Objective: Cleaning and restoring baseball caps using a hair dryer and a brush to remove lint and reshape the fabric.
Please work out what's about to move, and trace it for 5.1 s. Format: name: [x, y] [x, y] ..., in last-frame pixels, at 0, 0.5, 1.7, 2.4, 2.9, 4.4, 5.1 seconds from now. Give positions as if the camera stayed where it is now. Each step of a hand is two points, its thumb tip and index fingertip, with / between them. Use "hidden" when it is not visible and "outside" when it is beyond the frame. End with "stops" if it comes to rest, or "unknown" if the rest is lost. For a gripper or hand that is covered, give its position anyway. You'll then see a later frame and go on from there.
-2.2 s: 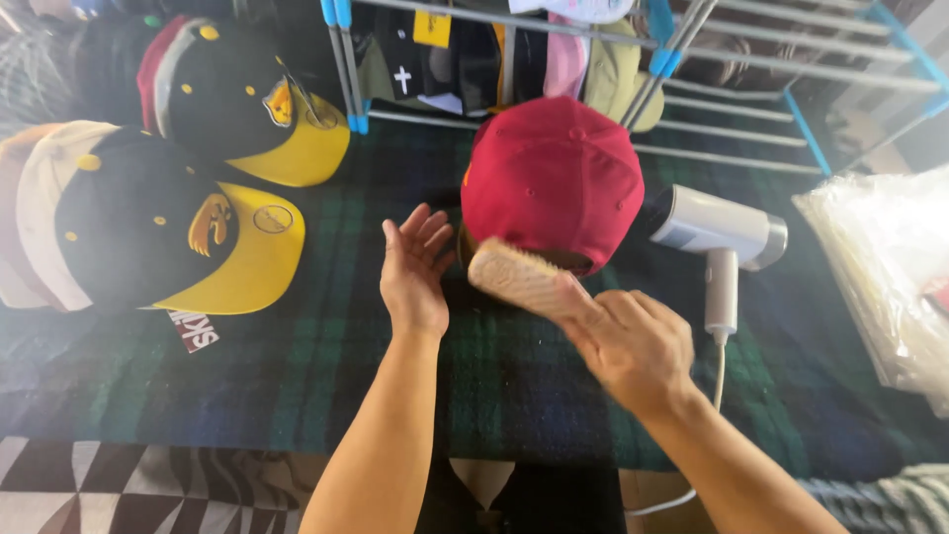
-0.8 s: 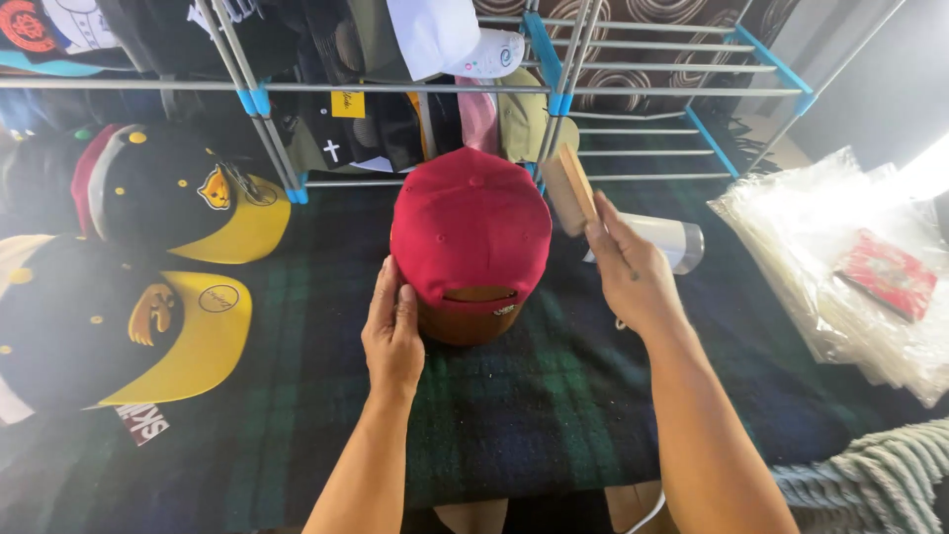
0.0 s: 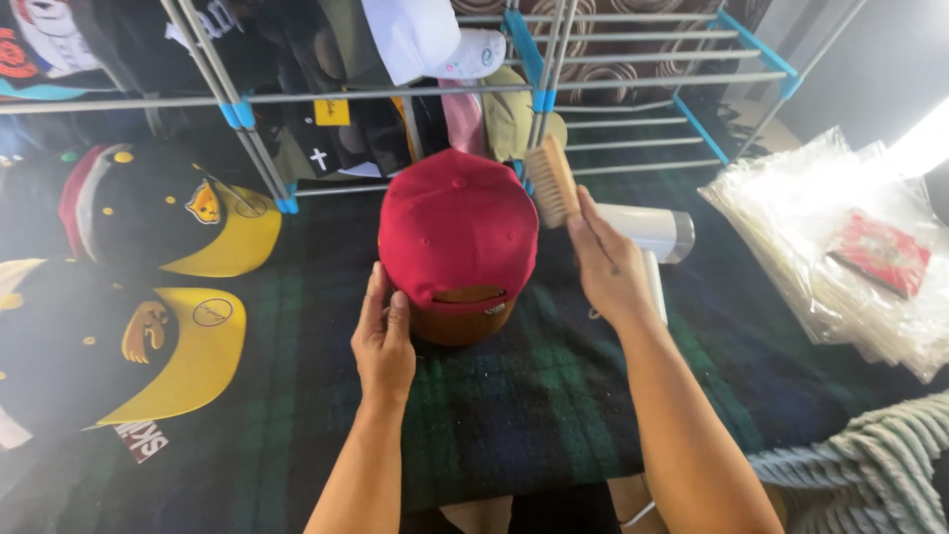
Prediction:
wooden bristle brush: [552, 182] [551, 250] [550, 175] [558, 193] [549, 261] [483, 193] [531, 289]
right hand: [574, 218]/[572, 191] [563, 270]/[565, 254] [578, 202]/[568, 189] [588, 238]/[584, 204] [558, 301]/[561, 273] [529, 227]/[517, 197] [535, 346]/[558, 301]

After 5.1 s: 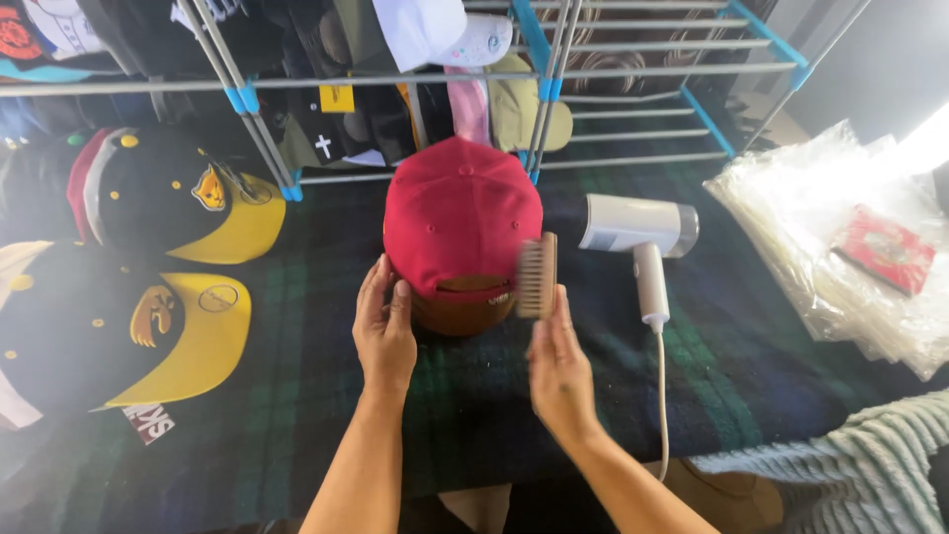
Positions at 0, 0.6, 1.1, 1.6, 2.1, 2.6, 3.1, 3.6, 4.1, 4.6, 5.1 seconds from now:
wooden bristle brush: [537, 277] [559, 185] [557, 245] [537, 236] [534, 288] [555, 204] [551, 149] [463, 224] [443, 185] [398, 155] [326, 231]
left hand: [402, 287]/[390, 260] [403, 283]/[388, 258] [402, 283]/[386, 258] [402, 283]/[385, 258] [401, 286]/[387, 258] [404, 282]/[388, 257] [400, 285]/[384, 260] [400, 283]/[385, 259] [397, 284]/[388, 259] [388, 282]/[390, 259] [361, 278]/[352, 245]
right hand: [539, 334]/[563, 290] [584, 201]/[574, 213] [558, 291]/[568, 265] [541, 304]/[547, 262] [536, 349]/[554, 305] [572, 229]/[569, 212] [590, 198]/[584, 164] [524, 283]/[514, 269] [463, 316]/[426, 285] [435, 184]/[469, 209] [399, 376]/[381, 321]

